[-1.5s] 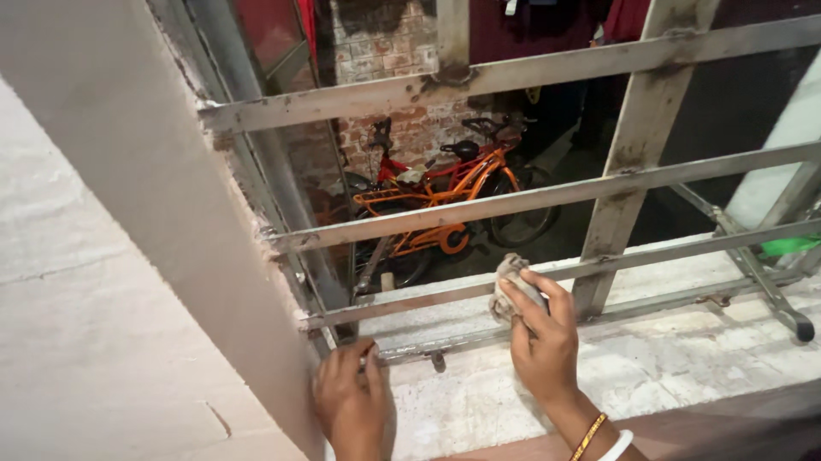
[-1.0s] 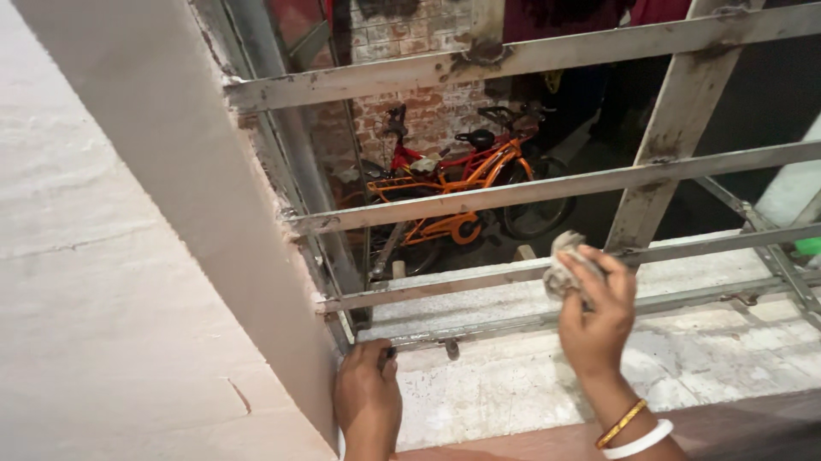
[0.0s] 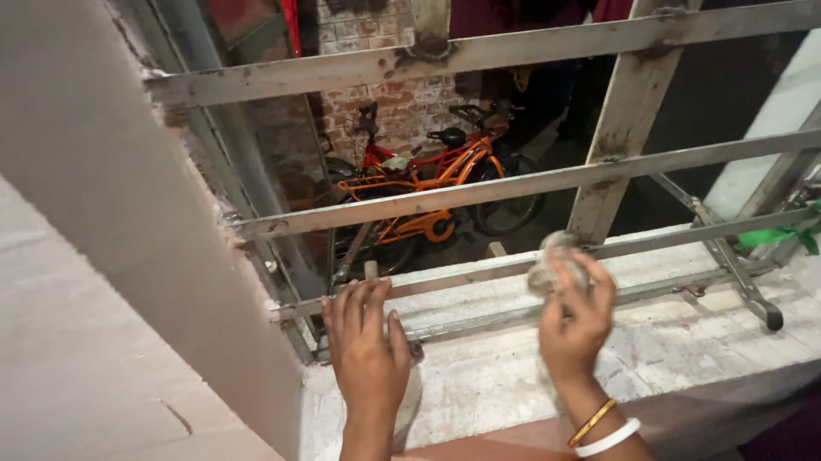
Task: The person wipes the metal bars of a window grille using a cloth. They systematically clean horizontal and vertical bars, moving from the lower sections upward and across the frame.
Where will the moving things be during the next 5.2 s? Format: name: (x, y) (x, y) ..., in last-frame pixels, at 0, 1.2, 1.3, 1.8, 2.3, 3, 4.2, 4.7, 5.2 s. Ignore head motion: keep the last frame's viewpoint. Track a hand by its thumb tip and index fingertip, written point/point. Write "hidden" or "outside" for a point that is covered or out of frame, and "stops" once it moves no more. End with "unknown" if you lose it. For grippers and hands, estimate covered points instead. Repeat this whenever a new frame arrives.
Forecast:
small grey cleaning cloth: (553, 265) (552, 267) (561, 266) (531, 273) (485, 275) (487, 276) (465, 277) (460, 278) (453, 281)
left hand: (391, 314)/(385, 282) (388, 316)/(387, 285) (392, 318)/(389, 287) (520, 322)/(508, 294) (503, 331)/(475, 297) (497, 330)/(475, 292) (484, 331)/(462, 291) (463, 328)/(448, 293) (480, 307)/(461, 266)
right hand: (555, 288)/(548, 255) (553, 291)/(547, 258) (559, 290)/(556, 256) (522, 299)/(527, 265) (480, 311)/(483, 275) (471, 319)/(478, 279) (458, 321)/(461, 279) (446, 326)/(449, 283) (510, 307)/(519, 246)

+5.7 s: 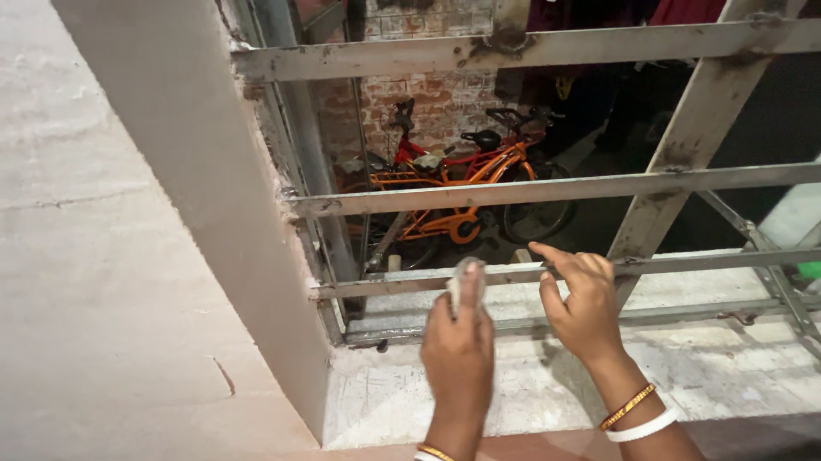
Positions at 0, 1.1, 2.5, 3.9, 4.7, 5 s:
small grey cleaning cloth: (467, 283) (471, 281) (427, 284) (400, 284) (419, 285) (408, 273)
left hand: (482, 308)/(472, 262) (479, 303)/(475, 263) (444, 302)/(432, 266) (418, 305)/(402, 271) (426, 303)/(399, 267) (418, 302)/(399, 267)
right hand: (544, 274)/(535, 245) (543, 278)/(535, 253) (541, 276)/(532, 255) (542, 276)/(532, 256) (462, 342)/(439, 300) (423, 328)/(410, 280)

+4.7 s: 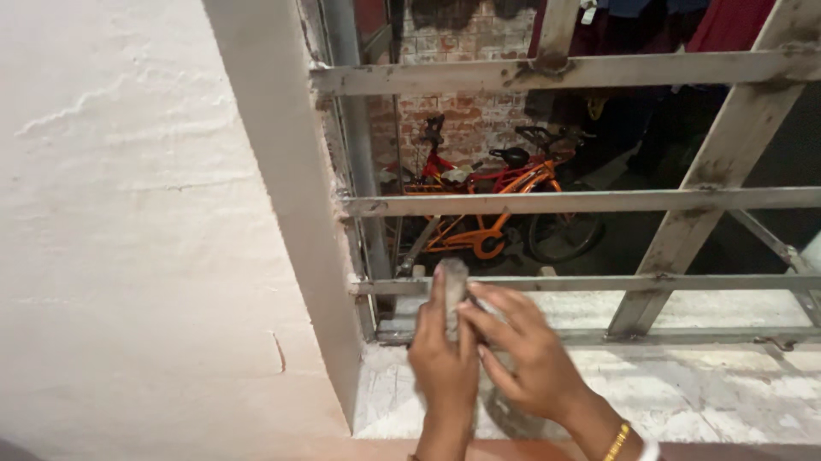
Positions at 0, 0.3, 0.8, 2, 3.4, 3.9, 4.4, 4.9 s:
small grey cleaning cloth: (453, 287) (442, 275) (423, 281) (373, 292) (385, 340) (403, 340) (404, 330) (408, 330)
left hand: (459, 304)/(433, 269) (450, 303)/(432, 270) (425, 316)/(410, 285) (391, 337)/(377, 315) (394, 364)/(382, 349) (394, 366)/(386, 350) (397, 372)/(384, 342) (423, 350)/(408, 342)
right hand: (492, 343)/(473, 302) (455, 328)/(446, 281) (428, 322)/(422, 287) (386, 342)/(369, 309) (408, 360)/(389, 347) (418, 356)/(407, 347) (422, 351)/(408, 335) (429, 351)/(416, 334)

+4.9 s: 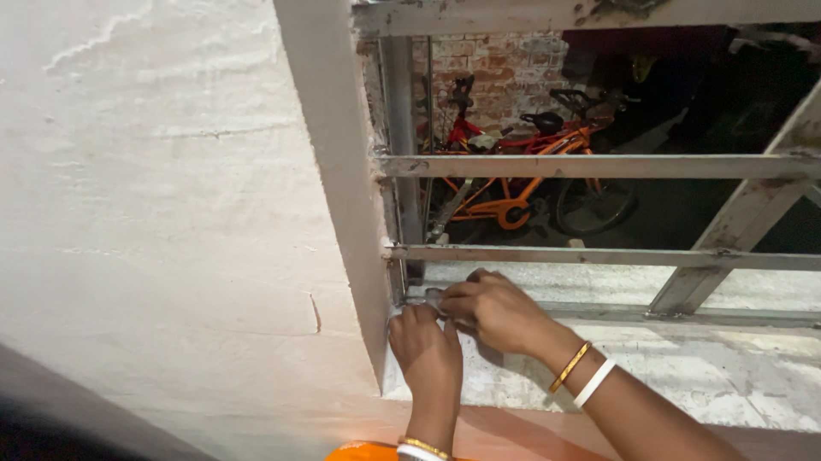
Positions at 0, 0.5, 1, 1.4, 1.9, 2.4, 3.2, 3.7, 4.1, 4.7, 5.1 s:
small grey cleaning cloth: (436, 302) (419, 297) (447, 311) (460, 314) (468, 320) (473, 328) (520, 299) (539, 310) (527, 318) stops
left hand: (450, 322)/(434, 314) (439, 321)/(427, 318) (427, 319)/(420, 321) (420, 321)/(417, 318) (425, 326)/(420, 306) (436, 328)/(437, 306) (471, 337)/(471, 301) (467, 338)/(469, 302) (465, 338)/(468, 302) (511, 320)/(503, 303) (508, 318)/(502, 304)
right hand: (457, 324)/(444, 307) (446, 314)/(427, 300) (465, 324)/(451, 316) (479, 330)/(470, 323) (479, 356)/(487, 347) (487, 355)/(485, 345) (551, 310)/(505, 291) (538, 326)/(519, 306) (557, 334)/(525, 323) (559, 338)/(528, 320) (564, 335)/(529, 318)

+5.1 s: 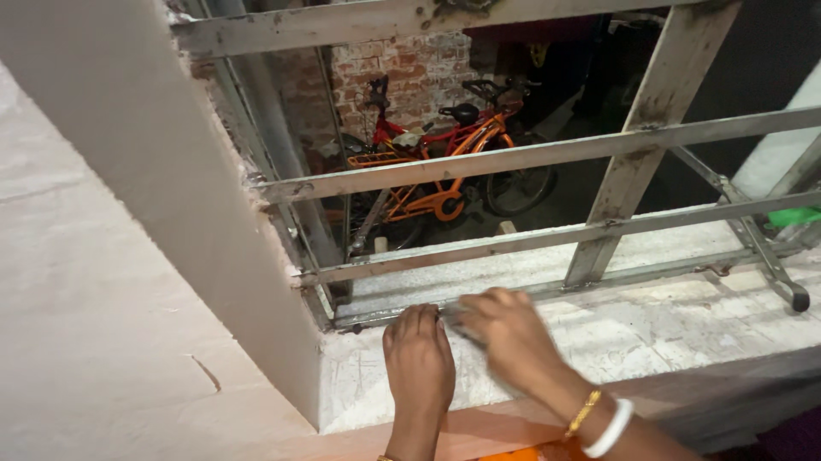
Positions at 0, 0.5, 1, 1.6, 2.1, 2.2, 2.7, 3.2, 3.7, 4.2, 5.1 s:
small grey cleaning cloth: (459, 319) (501, 309) (492, 313) (482, 316) (463, 319) (476, 318) (478, 318) (538, 300) (529, 313) (519, 313) (562, 313)
left hand: (437, 321)/(432, 308) (436, 323)/(432, 308) (436, 324)/(432, 310) (437, 324)/(433, 309) (436, 323)/(432, 309) (436, 324)/(431, 309) (436, 324)/(432, 311) (436, 325)/(431, 310) (436, 326)/(431, 311) (498, 321)/(501, 296) (502, 309)/(503, 309)
right hand: (493, 328)/(459, 317) (532, 327)/(489, 307) (532, 327)/(483, 312) (521, 327)/(475, 312) (497, 332)/(462, 311) (512, 331)/(470, 308) (503, 335)/(476, 305) (547, 319)/(533, 289) (553, 331)/(520, 309) (539, 327)/(515, 306) (578, 331)/(560, 304)

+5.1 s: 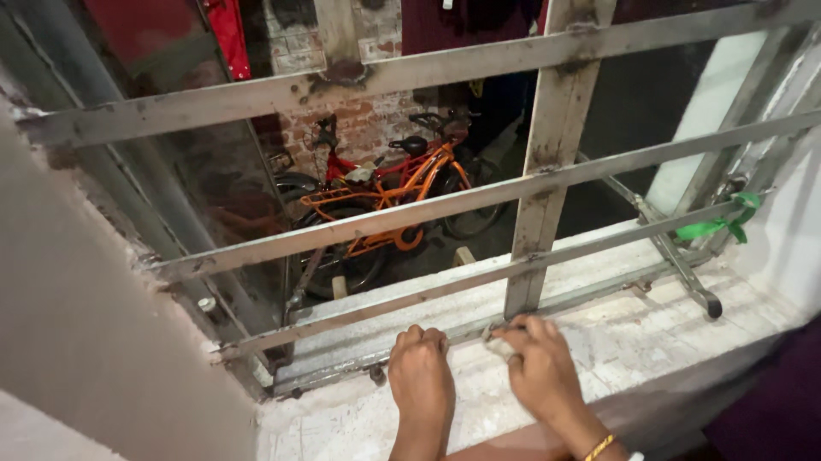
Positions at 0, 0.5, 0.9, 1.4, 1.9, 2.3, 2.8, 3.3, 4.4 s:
small grey cleaning cloth: (499, 341) (528, 331) (527, 313) (509, 338) (534, 332) (536, 328) (540, 303) (538, 318) (552, 329)
left hand: (442, 344)/(443, 344) (448, 343)/(449, 341) (485, 331)/(486, 328) stops
right hand: (516, 357)/(497, 332) (543, 347)/(524, 318) (544, 332)/(528, 306) (533, 353)/(505, 333) (553, 350)/(524, 329) (559, 341)/(531, 324) (561, 326)/(538, 298) (558, 340)/(534, 318) (569, 347)/(538, 329)

